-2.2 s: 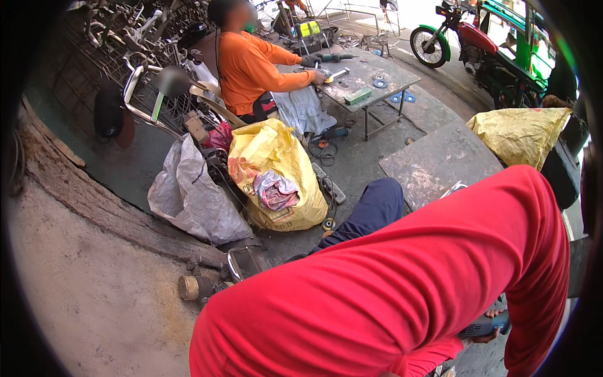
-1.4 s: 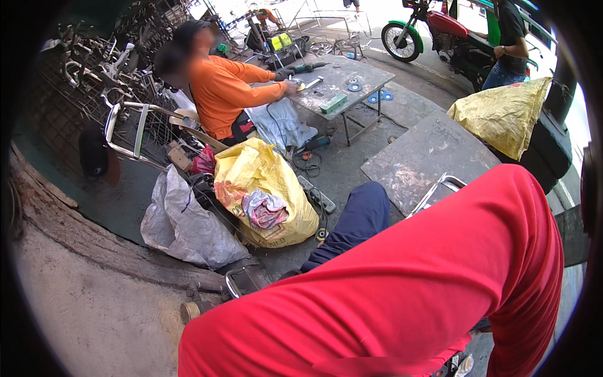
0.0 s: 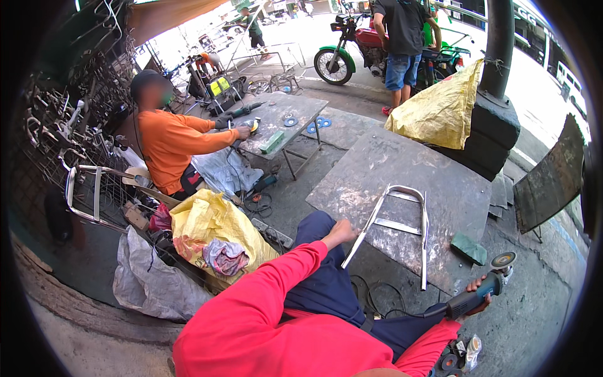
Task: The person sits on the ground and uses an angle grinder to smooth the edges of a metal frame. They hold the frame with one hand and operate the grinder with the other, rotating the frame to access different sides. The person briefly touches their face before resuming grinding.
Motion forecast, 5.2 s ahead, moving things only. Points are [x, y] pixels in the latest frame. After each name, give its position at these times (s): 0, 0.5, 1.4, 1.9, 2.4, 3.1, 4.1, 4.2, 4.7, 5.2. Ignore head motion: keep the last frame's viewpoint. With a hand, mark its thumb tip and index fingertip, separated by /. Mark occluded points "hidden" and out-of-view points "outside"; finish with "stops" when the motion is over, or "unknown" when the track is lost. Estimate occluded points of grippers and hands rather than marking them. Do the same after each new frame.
teal angle grinder: [481, 291] [479, 290] [478, 287] [475, 288] [472, 286] [438, 272] [428, 269] [430, 272] stops
U-shaped chrome metal frame: [398, 225] [397, 225] [442, 217] [447, 238] [442, 246] [450, 256] stops
left hand: [359, 229]/[349, 228] [366, 232]/[362, 241] [381, 209]/[363, 204] [383, 225]/[370, 217] [397, 237]/[396, 230] [406, 261]/[409, 245] [404, 265]/[402, 262] [405, 265]/[404, 258] [404, 264]/[409, 241] [401, 266]/[407, 242]
right hand: [488, 294]/[485, 276] [488, 293]/[483, 275] [484, 293]/[478, 275] [483, 293]/[477, 274] [481, 286]/[474, 271] [434, 266]/[434, 270] [423, 264]/[423, 271] [424, 266]/[425, 271] stops

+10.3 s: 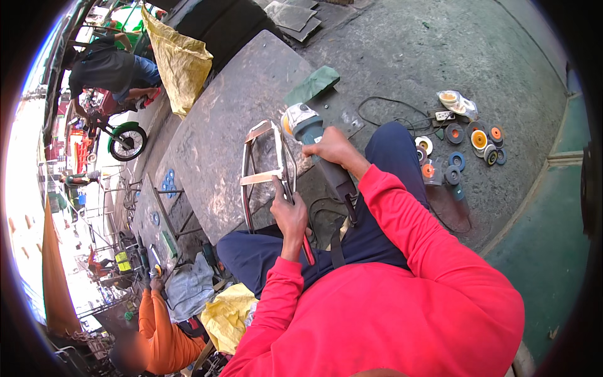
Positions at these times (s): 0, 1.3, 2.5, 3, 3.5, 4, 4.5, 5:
teal angle grinder: [320, 150] [319, 149] [316, 148] [318, 142] [313, 145] [301, 151] stops
U-shaped chrome metal frame: [263, 176] [264, 180] [265, 179] [261, 178] [244, 180] [246, 182] stops
left hand: [294, 194]/[271, 175] [295, 199]/[273, 178] [294, 198]/[271, 178] [285, 198]/[263, 180] [247, 193]/[235, 180] [245, 198]/[239, 185] [244, 199]/[237, 187] [249, 200]/[243, 188]
right hand: [305, 153]/[321, 152] [303, 153]/[317, 151] [301, 153]/[315, 151] [303, 144]/[317, 143] [299, 150]/[309, 148] [287, 158]/[294, 150] stops

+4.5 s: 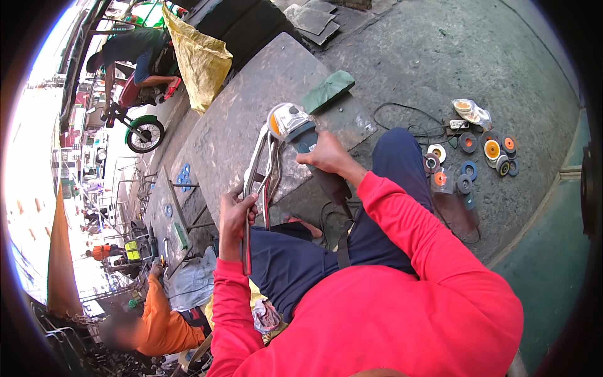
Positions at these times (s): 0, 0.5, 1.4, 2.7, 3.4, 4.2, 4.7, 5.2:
teal angle grinder: [314, 151] [314, 149] [314, 145] [320, 143] [321, 145] [327, 143] stops
U-shaped chrome metal frame: [259, 178] [262, 179] [266, 181] [270, 183] stops
left hand: [256, 194]/[250, 183] [261, 196]/[257, 184] [270, 199]/[261, 184] [274, 199]/[264, 183] [283, 200]/[268, 181] [287, 203]/[271, 185] [295, 203]/[277, 184] [302, 203]/[282, 183]
right hand: [299, 160]/[308, 148] [301, 157]/[310, 147] [303, 156]/[312, 145] [310, 156]/[318, 144] [309, 154]/[320, 139] [314, 154]/[323, 140] [318, 153]/[326, 138] [320, 156]/[327, 140]

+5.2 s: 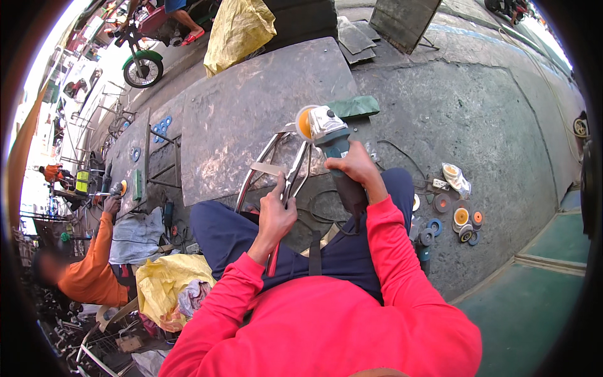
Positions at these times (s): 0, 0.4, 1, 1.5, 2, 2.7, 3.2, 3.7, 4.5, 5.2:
teal angle grinder: [339, 155] [339, 154] [350, 150] [353, 150] [354, 150] [354, 149] [355, 151] [355, 153] [355, 151] [322, 173]
U-shaped chrome metal frame: [269, 170] [271, 172] [263, 168] [239, 164] [233, 157] [226, 166] [237, 169] [244, 161] [223, 143] [242, 158]
left hand: [292, 199]/[279, 172] [295, 204]/[281, 177] [266, 187]/[255, 165] [242, 172]/[233, 157] [212, 154]/[203, 139] [197, 174]/[195, 188] [219, 191]/[217, 190] [230, 178]/[233, 158] [197, 107]/[204, 112] [227, 121]/[229, 125]
right hand: [326, 162]/[335, 150] [327, 163]/[337, 152] [338, 153]/[343, 150] [343, 149]/[348, 153] [343, 150]/[348, 154] [344, 150]/[348, 153] [345, 151]/[349, 153] [345, 150]/[350, 153] [343, 150]/[348, 154] [312, 176]/[321, 176]

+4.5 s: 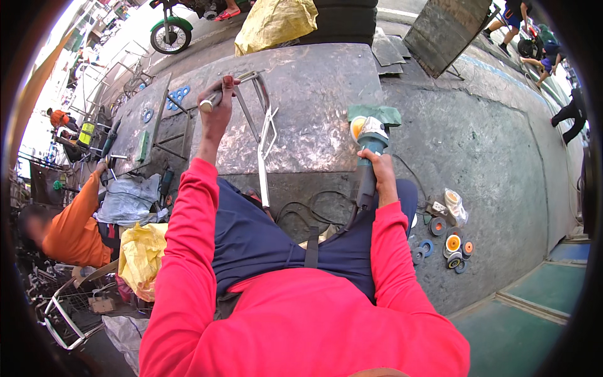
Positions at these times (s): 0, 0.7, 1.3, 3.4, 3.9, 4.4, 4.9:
teal angle grinder: [370, 156] [335, 171] [324, 173] [318, 180] [310, 180] [314, 181] [318, 179]
U-shaped chrome metal frame: [249, 119] [267, 136] [266, 150] [314, 152] stops
left hand: [232, 76]/[237, 84] [262, 96]/[262, 101] [277, 130]/[262, 131] [304, 169]/[287, 169] [303, 170]/[286, 172] [302, 173]/[286, 174] [297, 170]/[284, 173]
right hand: [360, 153]/[363, 158] [325, 172]/[333, 174] [312, 174]/[323, 174] [302, 176]/[311, 176] [297, 178]/[303, 180] [302, 177]/[307, 180] [304, 178]/[308, 180]

